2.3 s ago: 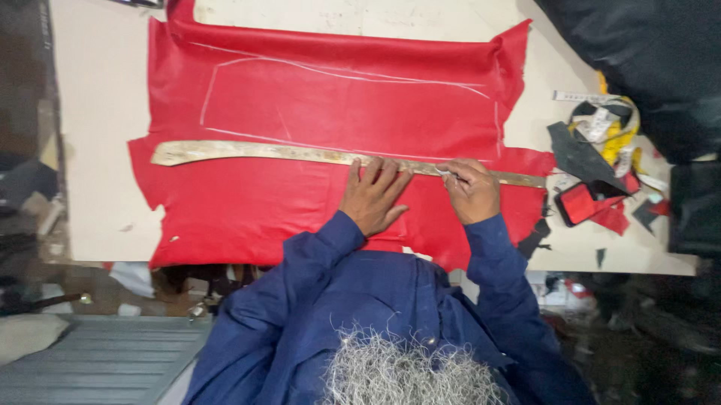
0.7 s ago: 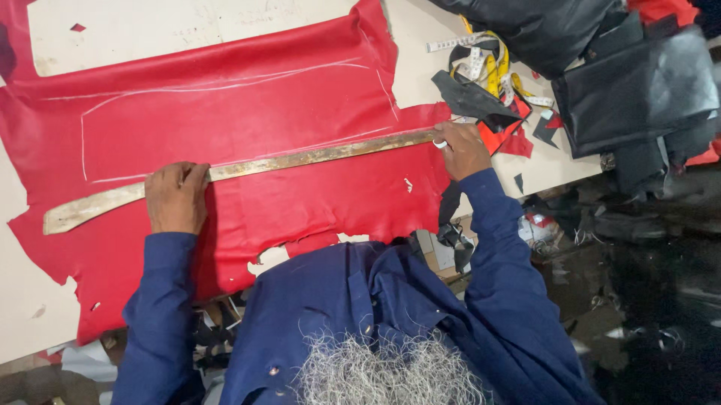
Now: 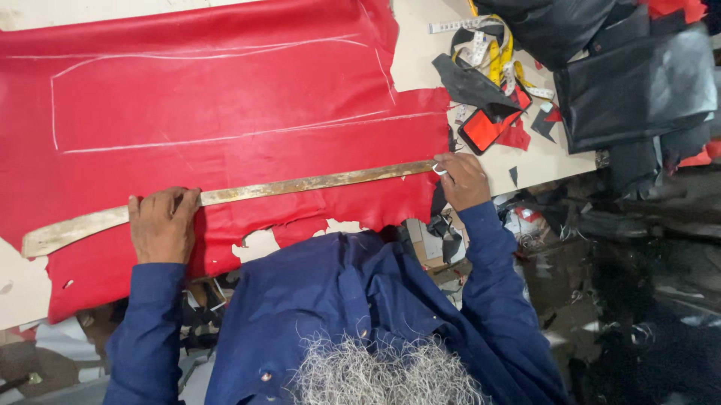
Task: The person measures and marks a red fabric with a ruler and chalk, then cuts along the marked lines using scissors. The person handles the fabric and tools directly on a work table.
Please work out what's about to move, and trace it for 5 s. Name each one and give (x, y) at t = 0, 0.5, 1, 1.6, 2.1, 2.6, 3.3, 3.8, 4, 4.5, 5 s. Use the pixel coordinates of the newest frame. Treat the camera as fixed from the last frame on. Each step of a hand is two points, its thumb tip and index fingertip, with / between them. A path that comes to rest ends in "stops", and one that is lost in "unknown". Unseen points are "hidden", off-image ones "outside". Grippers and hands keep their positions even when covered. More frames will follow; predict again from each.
long curved wooden ruler: (234, 195) (258, 195) (239, 202) (238, 198) (238, 201) (212, 252) (115, 236) (110, 232) (112, 234) (112, 242) (96, 236)
white chalk piece: (438, 170) (443, 168) (412, 164) (433, 163) (450, 163) (403, 202) (321, 197) (320, 198) (320, 198) (225, 219) hidden
red leather sheet: (220, 141) (225, 161) stops
left hand: (193, 205)/(195, 191) (200, 211)/(203, 196) (260, 238)/(247, 209) (286, 233)/(259, 203) (273, 234)/(249, 202) (172, 263)/(171, 239) (31, 263)/(32, 255) (28, 256)/(34, 247) (30, 257)/(33, 249) (123, 281)/(103, 253) (160, 270)/(135, 245)
right hand: (445, 173)/(440, 167) (446, 170)/(443, 166) (411, 167)/(412, 160) (240, 193)/(236, 186) (450, 163)/(447, 157) (420, 202)/(410, 187) (328, 198)/(321, 191) (327, 200)/(320, 196) (327, 199)/(320, 195) (228, 218)/(224, 212) (83, 235)/(80, 228)

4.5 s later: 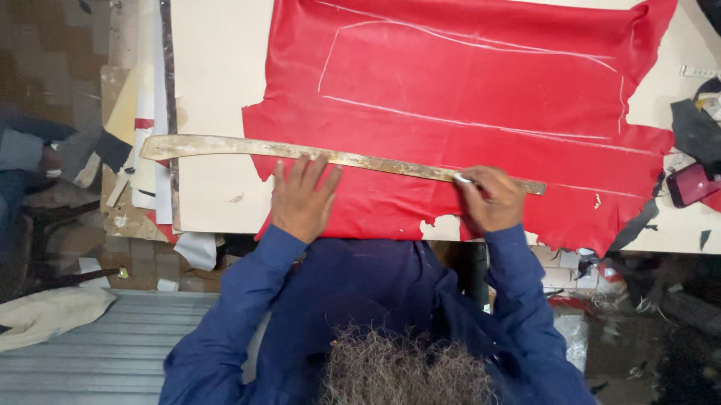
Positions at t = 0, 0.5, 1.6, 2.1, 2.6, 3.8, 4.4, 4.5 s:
long curved wooden ruler: (342, 159) (311, 145) (356, 121) (354, 127) (354, 121) (327, 119) (362, 111) (378, 71)
white chalk piece: (462, 179) hidden (548, 168) (561, 172) (560, 172) (330, 111) (531, 186) (560, 216)
left hand: (331, 196)/(336, 165) (359, 199)/(348, 168) (322, 123)/(329, 114) (314, 135)/(324, 121) (319, 127)/(326, 113) (320, 126)/(323, 114) (311, 105)/(309, 108) (302, 98)/(303, 92)
right hand: (464, 179)/(465, 173) (320, 141)/(317, 135) (550, 172)/(555, 167) (556, 176)/(564, 171) (558, 175)/(565, 173) (338, 113)/(333, 106) (529, 191)/(538, 179) (557, 217)/(567, 204)

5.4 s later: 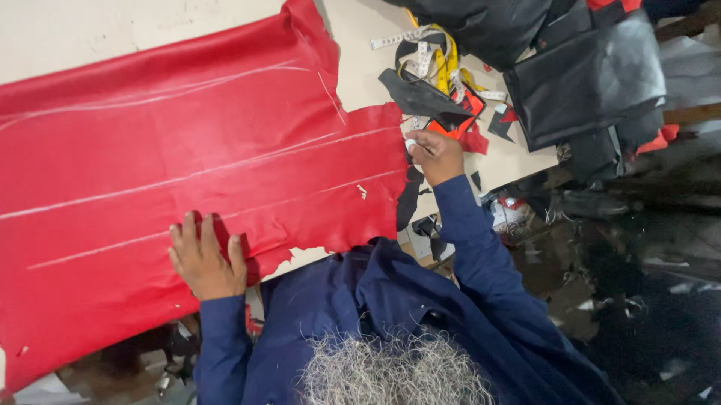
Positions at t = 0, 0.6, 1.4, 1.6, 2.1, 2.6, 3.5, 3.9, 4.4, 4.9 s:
white chalk piece: (410, 145) (416, 180) hidden hidden hidden hidden hidden hidden hidden hidden
yellow and white measuring tape: (434, 61) (434, 61) (434, 61) (434, 61) (432, 65) (465, 92) (328, 166) (318, 171) stops
dark gray leather scrap: (421, 99) (421, 99) (421, 99) (421, 99) (407, 90) (477, 78) (445, 79) stops
left hand: (235, 239)/(207, 218) (257, 233)/(230, 213) (280, 261)/(274, 250) (301, 250)/(298, 238) (324, 246)/(324, 234) (399, 225)/(395, 202) (91, 231)/(89, 224) (109, 236)/(103, 236) (107, 240)/(98, 241) (111, 238)/(106, 239)
right hand: (412, 149)/(410, 136) (417, 176)/(418, 169) (443, 82)/(438, 78) (430, 130)/(416, 125) (434, 122)/(423, 120) (538, 97)/(557, 89) (425, 140)/(429, 137) (413, 142)/(420, 142) (415, 142)/(426, 143) (415, 144)/(426, 145)

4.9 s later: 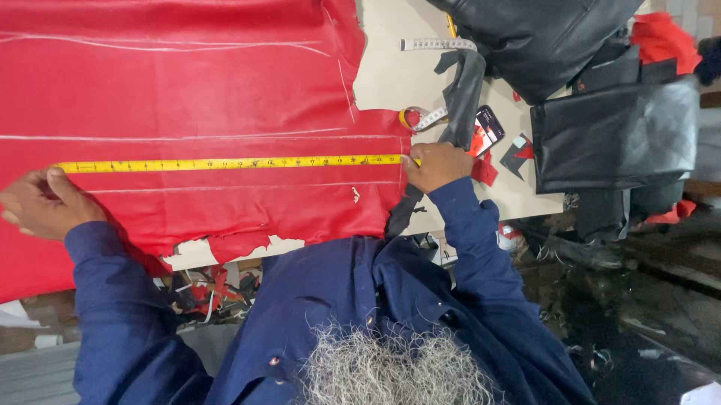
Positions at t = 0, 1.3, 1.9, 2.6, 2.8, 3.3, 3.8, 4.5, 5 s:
yellow and white measuring tape: (293, 162) (288, 168) (265, 169) (268, 162) (266, 161) (259, 157) (126, 199) outside outside
left hand: (61, 184)/(56, 183) (63, 185)/(55, 186) (62, 181)/(52, 177) (61, 182)/(51, 181) (63, 183)/(52, 181) (59, 184)/(48, 183) (27, 194)/(12, 189) (40, 212)/(31, 216) (40, 210)/outside
right hand: (402, 160)/(415, 163) (401, 162)/(409, 164) (399, 158)/(408, 162) (400, 151)/(407, 154) (400, 151)/(409, 154) (396, 145)/(405, 150) (314, 157)/(314, 134) outside outside

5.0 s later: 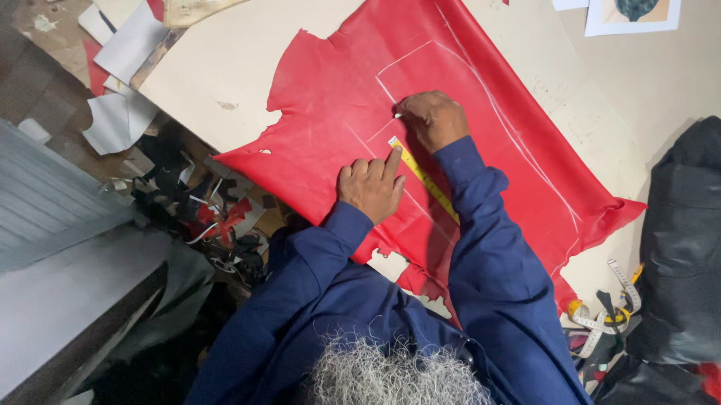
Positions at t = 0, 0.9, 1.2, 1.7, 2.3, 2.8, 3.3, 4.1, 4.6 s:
white chalk piece: (398, 115) (407, 116) (416, 123) (469, 161) hidden hidden hidden hidden hidden
yellow and white measuring tape: (434, 191) (438, 196) (607, 323) (528, 307) (553, 296) (641, 310) outside outside outside
left hand: (400, 181)/(395, 150) (402, 180)/(399, 147) (404, 179)/(399, 150) (403, 186)/(402, 153) (446, 204)/(444, 172) (449, 217)/(448, 189) (454, 217)/(446, 196) (403, 158)/(398, 136) (443, 277)/(457, 261)
right hand: (402, 114)/(398, 109) (415, 119)/(415, 114) (396, 141)/(389, 130) (467, 163)/(464, 146) (557, 317)/(564, 319) (641, 329)/(653, 331) outside outside outside

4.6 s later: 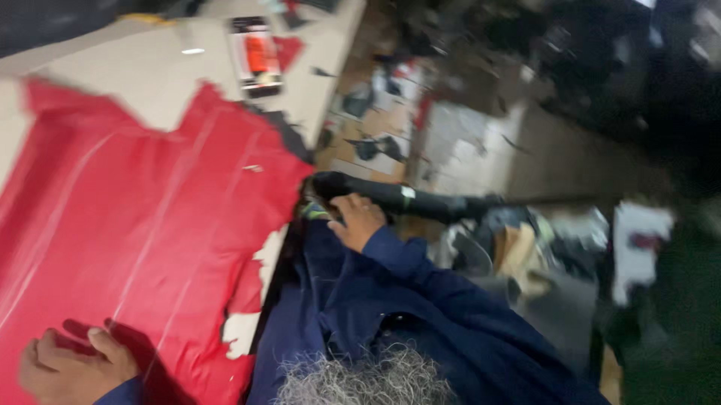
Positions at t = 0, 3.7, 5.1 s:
left hand: (98, 351)/(61, 353) (287, 273)/(244, 261) (277, 287)/(235, 268)
right hand: (333, 226)/(336, 203) (670, 290)/(681, 309) (636, 272)/(659, 279)

